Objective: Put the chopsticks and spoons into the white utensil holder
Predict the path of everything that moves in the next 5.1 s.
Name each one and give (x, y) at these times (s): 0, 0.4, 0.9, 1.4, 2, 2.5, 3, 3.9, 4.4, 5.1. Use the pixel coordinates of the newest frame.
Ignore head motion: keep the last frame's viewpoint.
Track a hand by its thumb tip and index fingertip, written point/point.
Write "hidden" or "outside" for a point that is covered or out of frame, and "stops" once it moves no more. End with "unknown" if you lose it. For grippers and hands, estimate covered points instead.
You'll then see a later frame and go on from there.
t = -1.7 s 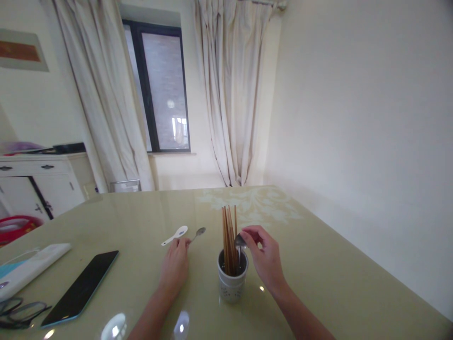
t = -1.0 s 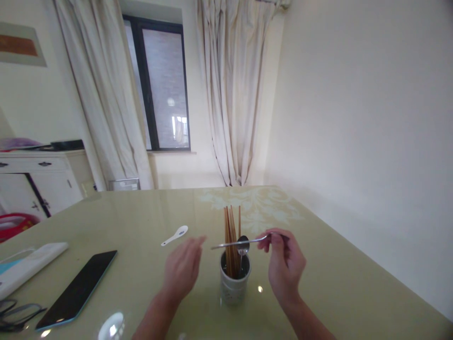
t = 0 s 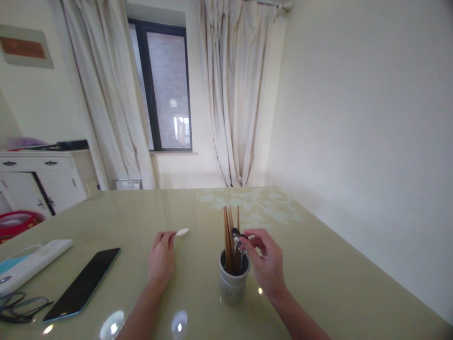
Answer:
white utensil holder: (234, 278) (234, 278) (234, 278) (235, 275) (241, 252) (285, 233) stops
white ceramic spoon: (178, 233) (223, 233) (243, 243) (229, 265) (236, 240) (282, 221) stops
large metal spoon: (241, 250) (241, 250) (241, 250) (241, 250) (246, 231) (293, 219) stops
small metal spoon: (236, 240) (235, 239) (234, 239) (234, 239) (242, 222) (292, 212) (292, 210) stops
bundle of wooden chopsticks: (230, 241) (230, 241) (230, 241) (230, 241) (240, 215) (291, 205) (295, 203) stops
left hand: (171, 235)/(176, 235) (197, 253)/(208, 244) (229, 268)/(224, 241) (233, 276)/(221, 243) (228, 268)/(228, 246) (224, 261)/(226, 259) (225, 263)/(229, 262) (232, 287)/(240, 273) stops
right hand: (243, 238)/(244, 235) (246, 246)/(240, 245) (255, 235)/(248, 233) (255, 240)/(251, 236) (235, 248)/(243, 229) (277, 223)/(291, 217) (279, 218)/(303, 212) (209, 283)/(204, 275) stops

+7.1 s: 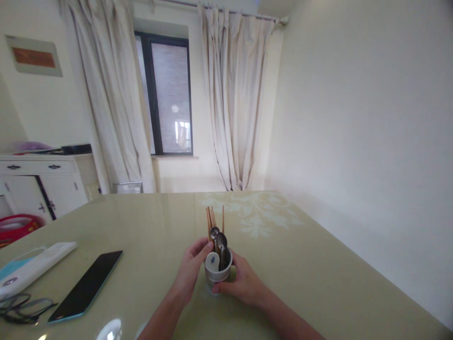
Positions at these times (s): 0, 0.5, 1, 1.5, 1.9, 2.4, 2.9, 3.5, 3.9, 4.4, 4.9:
white utensil holder: (218, 273) (217, 273) (218, 274) (218, 274) (219, 275) (220, 279) (224, 283) (225, 286) stops
white ceramic spoon: (212, 263) (212, 264) (212, 264) (212, 264) (212, 264) (215, 268) (218, 271) (221, 276) stops
large metal spoon: (222, 247) (221, 248) (221, 248) (221, 248) (221, 248) (226, 251) (229, 253) (229, 254) (230, 255) (235, 259) (240, 261)
small metal spoon: (215, 238) (215, 238) (215, 238) (215, 238) (215, 238) (220, 241) (223, 244) (222, 246) (222, 246) (229, 248) (233, 253)
bundle of wooden chopsticks: (212, 229) (210, 229) (211, 230) (211, 229) (211, 230) (215, 232) (217, 233) (215, 237) (213, 239) (214, 243) (206, 240)
left hand: (214, 242)/(215, 241) (215, 242)/(215, 245) (215, 242)/(214, 245) (217, 243)/(217, 245) (217, 243)/(217, 248) (220, 246)/(220, 252) (223, 249)/(222, 256) (224, 253)/(226, 251) (227, 255)/(228, 253) (230, 255)/(230, 259) (217, 244)/(221, 248)
right hand: (211, 294)/(212, 253) (210, 297)/(211, 254) (211, 297)/(211, 255) (211, 297)/(211, 254) (212, 299)/(212, 255) (215, 307)/(213, 254) (222, 320)/(213, 252) (232, 300)/(224, 245) (235, 274)/(228, 242) (230, 262)/(227, 250) (231, 254)/(229, 255)

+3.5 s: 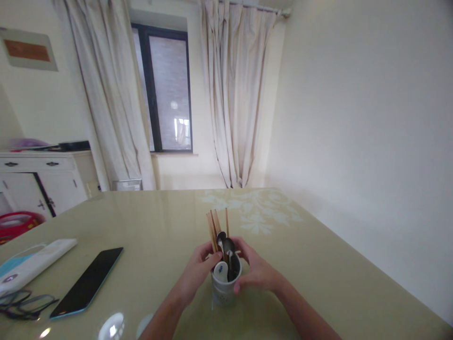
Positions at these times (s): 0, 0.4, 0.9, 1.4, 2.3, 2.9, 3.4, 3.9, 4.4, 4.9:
large metal spoon: (229, 251) (231, 252) (236, 256) (241, 258) (241, 255) (240, 253) (240, 253) (241, 258) (243, 254) (252, 222)
small metal spoon: (222, 243) (222, 243) (230, 246) (234, 250) (234, 247) (231, 244) (231, 243) (229, 249) (239, 263) (239, 263)
bundle of wooden chopsticks: hidden hidden hidden hidden (197, 255) (209, 269) (219, 246) stops
left hand: (225, 251)/(226, 249) (228, 253)/(228, 250) (230, 253)/(231, 256) (217, 242)/(222, 246) (204, 238)/(198, 250) (208, 251)/(204, 247) (211, 260)/(217, 243) (212, 261)/(217, 244) (211, 262)/(219, 246) (211, 253)/(216, 242)
right hand: (233, 297)/(224, 242) (236, 271)/(228, 239) (231, 259)/(228, 248) (232, 252)/(230, 252) (232, 248)/(231, 251) (231, 248)/(230, 252) (232, 248)/(232, 252) (230, 253)/(228, 255) (243, 246)/(239, 248) (263, 224)/(264, 225)

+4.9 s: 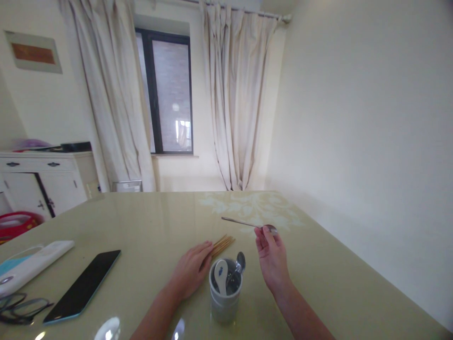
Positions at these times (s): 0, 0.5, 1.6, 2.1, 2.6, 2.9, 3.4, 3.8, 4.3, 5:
white ceramic spoon: (222, 277) (222, 277) (222, 277) (222, 277) (222, 277) (222, 277) (222, 279) (221, 280) (222, 282) (232, 240)
large metal spoon: (251, 225) (229, 242) (205, 246) stops
small metal spoon: (238, 267) (238, 267) (236, 268) (231, 235) (198, 236) (198, 240) (201, 243) stops
left hand: (209, 256)/(215, 244) (211, 256)/(219, 244) (199, 252)/(203, 252) (201, 240)/(205, 236) (191, 235)/(190, 237) (192, 241)/(193, 241) (190, 244)/(194, 238) (215, 256)/(222, 251) (215, 255)/(227, 254) (215, 243)/(218, 241)
right hand: (262, 227)/(264, 228) (232, 240)/(233, 239) (231, 269)/(230, 260) (255, 229)/(248, 227) (235, 248)/(228, 246) (229, 269)/(219, 271) (223, 272)/(217, 269) (223, 271)/(216, 265) (221, 276)/(222, 269) (243, 234)/(247, 240)

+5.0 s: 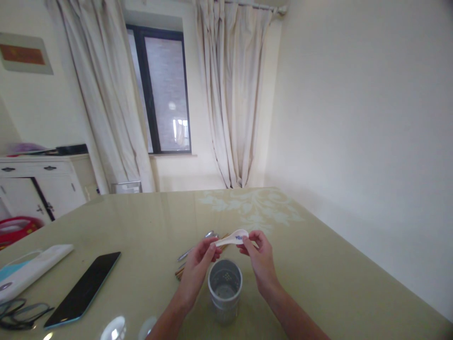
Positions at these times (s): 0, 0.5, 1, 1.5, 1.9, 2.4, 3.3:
white utensil holder: (225, 291) (225, 291) (225, 291) (226, 290) (226, 281) (234, 252) (219, 237)
white ceramic spoon: (232, 239) (187, 232) (189, 236) stops
bundle of wooden chopsticks: (195, 263) (195, 263) (195, 263) (195, 263) (195, 263) (210, 250) (202, 249)
left hand: (215, 243)/(218, 240) (176, 233)/(179, 236) (176, 241)/(179, 241) (177, 242)/(179, 241) (195, 245)/(197, 239) (209, 257)/(213, 258) (205, 250)/(208, 248)
right hand: (243, 233)/(247, 238) (235, 239)/(235, 244) (242, 281)/(219, 250) (236, 334)/(214, 262) (231, 312)/(219, 261) (229, 265)/(231, 237) (220, 248)/(224, 233)

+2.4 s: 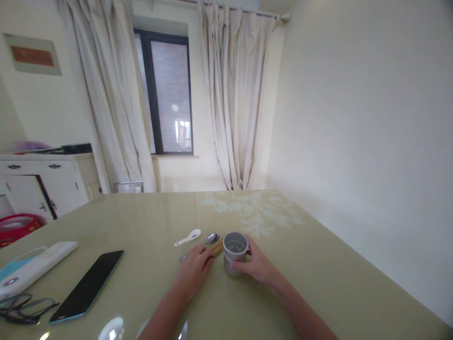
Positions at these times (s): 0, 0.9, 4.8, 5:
white utensil holder: (235, 253) (220, 238) stops
bundle of wooden chopsticks: (214, 249) (205, 249) (213, 243) (213, 243)
left hand: (210, 258)/(214, 259) (206, 251)/(209, 249) unknown
right hand: (230, 266)/(232, 238) (221, 249)/(225, 234) (237, 242)/(245, 254) (231, 244)/(241, 254)

